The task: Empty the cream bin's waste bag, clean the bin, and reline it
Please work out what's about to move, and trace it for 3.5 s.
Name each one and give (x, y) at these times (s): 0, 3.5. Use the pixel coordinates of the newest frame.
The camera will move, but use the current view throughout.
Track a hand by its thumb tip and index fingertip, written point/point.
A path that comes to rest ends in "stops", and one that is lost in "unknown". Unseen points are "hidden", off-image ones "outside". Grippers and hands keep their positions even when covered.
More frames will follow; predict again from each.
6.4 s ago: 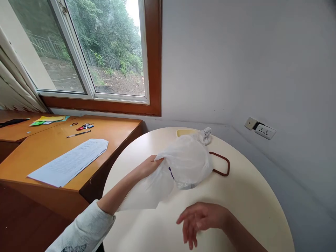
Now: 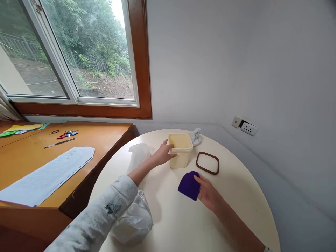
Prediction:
cream plastic bin: (180, 150) (193, 179)
left hand: (177, 156)/(176, 151) (187, 199)/(182, 165)
right hand: (195, 176)/(191, 175) (193, 200)/(192, 200)

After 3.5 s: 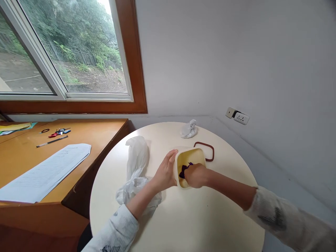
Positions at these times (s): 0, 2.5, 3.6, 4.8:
cream plastic bin: (190, 165) (182, 152) (189, 159) (188, 153)
purple cleaning cloth: (184, 171) (174, 165) hidden (223, 146)
left hand: (185, 183)/(178, 153) (179, 165)/(164, 150) (189, 174)/(180, 150) (186, 171)/(176, 143)
right hand: (190, 184)/(189, 184) (177, 168)/(171, 161) (177, 167)/(177, 167) (224, 147)/(222, 154)

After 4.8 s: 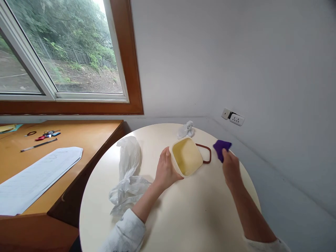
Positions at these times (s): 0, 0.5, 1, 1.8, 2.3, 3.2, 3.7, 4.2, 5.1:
cream plastic bin: (186, 157) (181, 158) (180, 156) (173, 149) (163, 144) stops
purple cleaning cloth: (221, 148) (166, 144) (210, 147) (188, 154) (201, 154) (190, 166) (181, 194) (199, 188) (172, 212)
brown bin rim ring: (203, 153) (203, 153) (203, 153) (203, 153) (203, 153) (202, 160) (194, 178) (181, 191) (180, 187)
left hand: (184, 175)/(173, 147) (180, 174)/(168, 146) (179, 174)/(169, 146) (178, 162)/(164, 144) (168, 149)/(146, 139) (173, 169)/(170, 162) (183, 172)/(184, 167) (171, 177)/(175, 172) (170, 176)/(172, 172)
right hand: (222, 149)/(220, 157) (173, 146)/(165, 144) (214, 139)/(215, 146) (188, 163)/(184, 152) (206, 146)/(200, 151) (193, 161)/(192, 162) (185, 194)/(179, 186) (202, 185)/(193, 178) (171, 197)/(162, 198)

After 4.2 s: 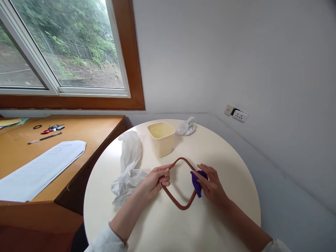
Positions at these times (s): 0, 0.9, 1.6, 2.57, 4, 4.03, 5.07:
large white plastic liner bag: (130, 171) (130, 171) (130, 171) (130, 171) (157, 134) (161, 127) (169, 108)
purple cleaning cloth: (198, 181) (170, 202) (220, 164) (214, 173) stops
brown bin rim ring: (180, 183) (179, 180) (185, 178) (214, 175) stops
left hand: (170, 170)/(174, 166) (170, 170)/(172, 167) (172, 171)/(172, 164) (171, 185)/(174, 178) (114, 172)/(110, 164) (113, 172)/(108, 164) (165, 146)/(160, 131)
right hand: (201, 180)/(193, 172) (170, 190)/(161, 191) (210, 168)/(206, 161) (230, 164)/(233, 157) (168, 121)/(162, 118) (168, 121)/(162, 118) (169, 111)/(169, 109)

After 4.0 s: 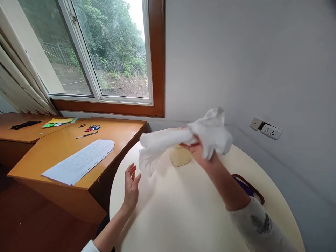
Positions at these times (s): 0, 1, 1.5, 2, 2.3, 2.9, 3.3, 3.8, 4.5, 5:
large white plastic liner bag: (189, 137) (194, 119) (193, 129) (195, 146) (186, 139) (197, 146) (196, 146) (183, 177) (193, 163) (188, 160)
cream plastic bin: (180, 155) (184, 150) (189, 160) (189, 170) stops
left hand: (139, 172)/(135, 163) (186, 154)/(182, 139) (185, 159)/(183, 161) (186, 140)/(185, 140) (179, 138)/(176, 143) (168, 131)/(169, 134) (154, 138)/(151, 144) (139, 149)/(147, 146) (173, 149)/(162, 134) (174, 140)/(171, 139)
right hand: (194, 132)/(188, 128) (193, 121)/(193, 119) (191, 132)/(192, 127) unknown

